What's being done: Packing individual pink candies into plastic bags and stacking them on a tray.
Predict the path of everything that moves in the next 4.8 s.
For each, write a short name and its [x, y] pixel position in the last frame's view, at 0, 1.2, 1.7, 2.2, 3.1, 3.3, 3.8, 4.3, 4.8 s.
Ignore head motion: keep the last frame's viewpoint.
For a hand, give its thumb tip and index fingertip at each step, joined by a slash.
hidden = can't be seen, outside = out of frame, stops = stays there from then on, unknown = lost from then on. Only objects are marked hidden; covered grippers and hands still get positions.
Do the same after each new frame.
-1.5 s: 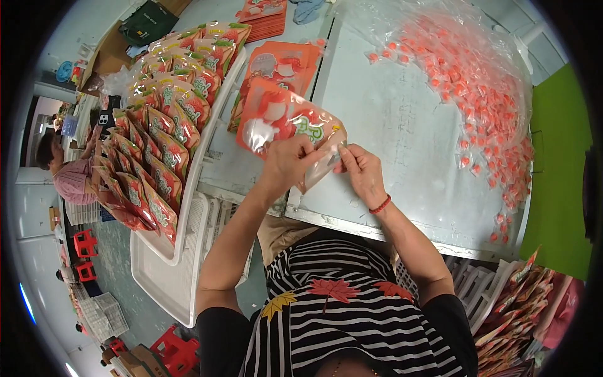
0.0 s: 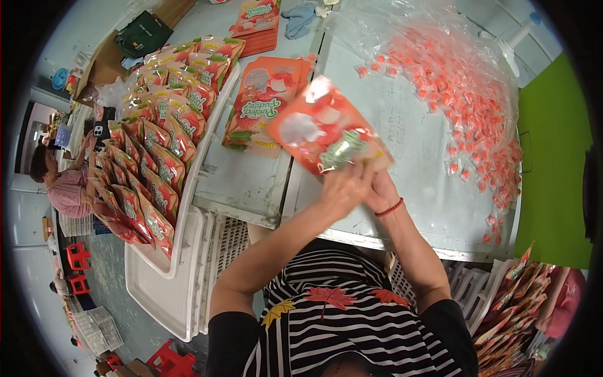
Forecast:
orange printed candy pouch: [328, 134] [311, 199] [316, 150] [273, 179] [273, 188] [276, 188] [275, 189] [273, 187] [278, 182]
bunch of wrapped pink candies: hidden hidden [427, 86] [388, 135] [392, 139] [392, 139] [392, 139] [395, 144] [373, 148]
left hand: [362, 179]/[367, 159] [338, 216]/[331, 150] [345, 190]/[308, 118] [307, 201]/[269, 148] [300, 210]/[263, 159] [301, 210]/[266, 160] [299, 210]/[261, 163] [299, 208]/[261, 161] [304, 208]/[267, 157]
right hand: [366, 155]/[352, 149] [363, 161]/[343, 166] [407, 86]/[421, 71] [380, 153]/[391, 122] [428, 144]/[432, 132] [426, 144]/[432, 129] [430, 164]/[436, 155] [404, 128]/[403, 116] [359, 162]/[357, 140]

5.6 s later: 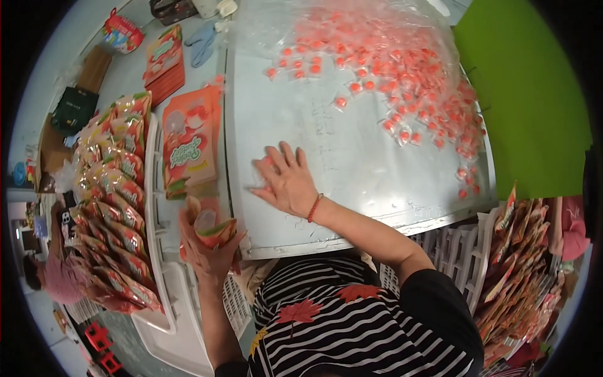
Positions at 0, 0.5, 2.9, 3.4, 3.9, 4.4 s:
orange printed candy pouch: [207, 227] [212, 217] [214, 222] [214, 225] [213, 218] [234, 199]
bunch of wrapped pink candies: [275, 174] [274, 182] [274, 182] [274, 182] [274, 182] [295, 170]
bunch of wrapped pink candies: hidden hidden [334, 103] [307, 104] [306, 130] [306, 136]
left hand: [239, 236]/[179, 211] [242, 230]/[186, 201] [239, 234]/[185, 207] [242, 235]/[186, 209] [246, 228]/[190, 202] [282, 210]/[215, 169]
right hand: [261, 185]/[264, 156] [388, 126]/[392, 110] [376, 113]/[379, 101] [293, 119]/[296, 89] [294, 144]/[295, 117] [309, 132]/[314, 125]

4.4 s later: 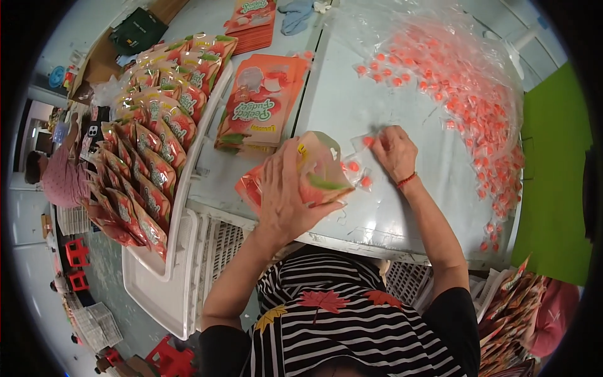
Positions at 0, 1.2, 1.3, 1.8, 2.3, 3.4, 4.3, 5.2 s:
orange printed candy pouch: [297, 176] [292, 180] [292, 179] [291, 182] [304, 177] [318, 159] [267, 174] [307, 152]
bunch of wrapped pink candies: [356, 170] [354, 162] [358, 158] [338, 170] [349, 174] hidden hidden hidden
bunch of wrapped pink candies: [370, 142] hidden hidden hidden hidden hidden [331, 160] [369, 117]
left hand: [335, 202]/[293, 141] [340, 192]/[323, 141] [340, 192]/[322, 142] [341, 199]/[317, 143] [342, 211]/[322, 142] [349, 201]/[279, 126] [297, 201]/[220, 159] [342, 172]/[302, 126]
right hand: [375, 140]/[381, 135] [348, 146]/[349, 152] [356, 144]/[354, 150] [344, 160]/[347, 160] [352, 168]/[353, 165] [316, 176]/[313, 165] [316, 179]/[320, 167] [391, 113]/[368, 106]

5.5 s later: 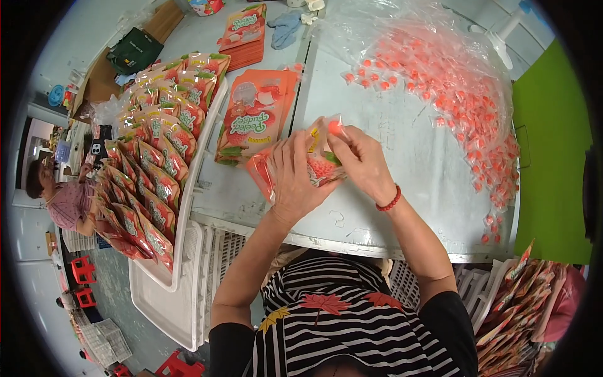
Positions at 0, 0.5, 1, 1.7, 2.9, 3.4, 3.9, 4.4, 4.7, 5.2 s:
orange printed candy pouch: [298, 160] [301, 161] [233, 167] [290, 159] [267, 151] [252, 177] [287, 161] [284, 161] [284, 203] [269, 192]
bunch of wrapped pink candies: [336, 128] [335, 146] hidden hidden hidden hidden hidden hidden hidden hidden
left hand: [336, 174]/[301, 129] [338, 181]/[299, 136] [272, 180]/[194, 161] [323, 183]/[261, 141] [308, 174]/[230, 137] [289, 198]/[219, 171] [330, 182]/[271, 140] [317, 196]/[248, 139] [269, 167]/[280, 164] [253, 167]/[264, 161]
right hand: [335, 136]/[332, 138] [344, 160]/[340, 160] [343, 181]/[361, 143] [336, 123]/[339, 121] [381, 96]/[383, 86] [340, 152]/[341, 134] [310, 147]/[308, 135] [306, 179]/[309, 162] [307, 204]/[306, 185] [296, 200]/[292, 174]

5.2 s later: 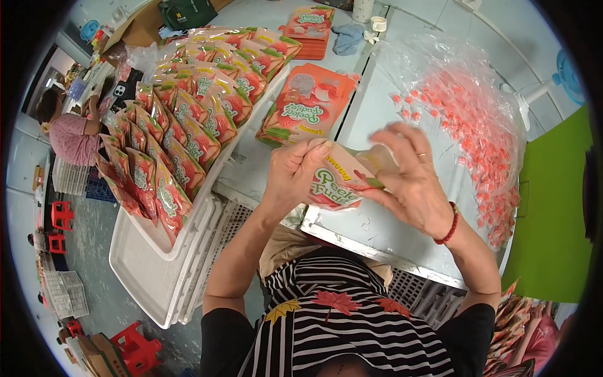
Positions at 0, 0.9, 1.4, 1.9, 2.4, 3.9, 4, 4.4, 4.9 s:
orange printed candy pouch: [337, 176] [338, 176] [336, 196] [305, 175] [226, 158] [103, 194] [100, 186] stops
left hand: [328, 150]/[334, 148] [324, 161]/[330, 152] [334, 174]/[337, 171] [292, 169]/[269, 136] [268, 187]/[193, 161] [112, 188]/[118, 184] [96, 191]/[98, 192] [270, 143]/[273, 124] [284, 141]/[292, 128]
right hand: [364, 189]/[367, 166] [370, 176]/[379, 169] [353, 188]/[365, 182] [336, 175]/[338, 168] [217, 183]/[207, 161] [348, 173]/[343, 170] [356, 176]/[351, 174] [367, 183]/[362, 184] [364, 186]/[360, 185]

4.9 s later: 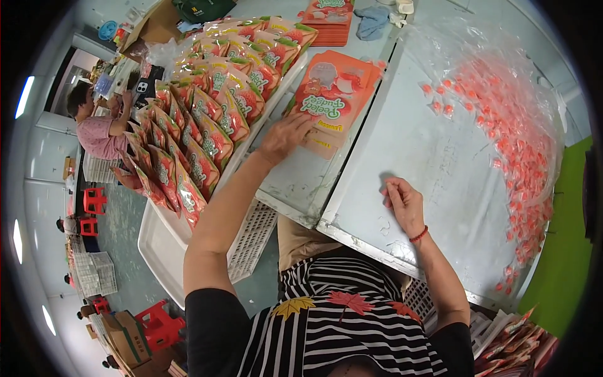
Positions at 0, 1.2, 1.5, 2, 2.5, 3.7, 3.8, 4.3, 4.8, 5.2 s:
orange printed candy pouch: [327, 97] [357, 149] [356, 136] [370, 141] [376, 151] [366, 184] [357, 187] [333, 188] [310, 201] [307, 202]
bunch of wrapped pink candies: hidden hidden hidden hidden hidden [492, 119] [491, 112] [462, 131] [434, 163] [432, 167]
left hand: [303, 135]/[311, 122] [383, 177]/[371, 175] [378, 161]/[378, 151] [392, 173]/[399, 161] [405, 200]/[423, 182] [381, 211]/[382, 157] [373, 213]/[367, 157] [347, 209]/[331, 156] [328, 212]/[303, 161] [324, 211]/[301, 163]
right hand: [388, 186]/[384, 183] [393, 169]/[390, 167] [402, 168]/[405, 168] [408, 176]/[405, 173] [412, 176]/[400, 167] [470, 122]/[477, 117] [473, 105]/[487, 101] [448, 137]/[458, 124] [475, 162]/[471, 152] [468, 174]/[467, 162]

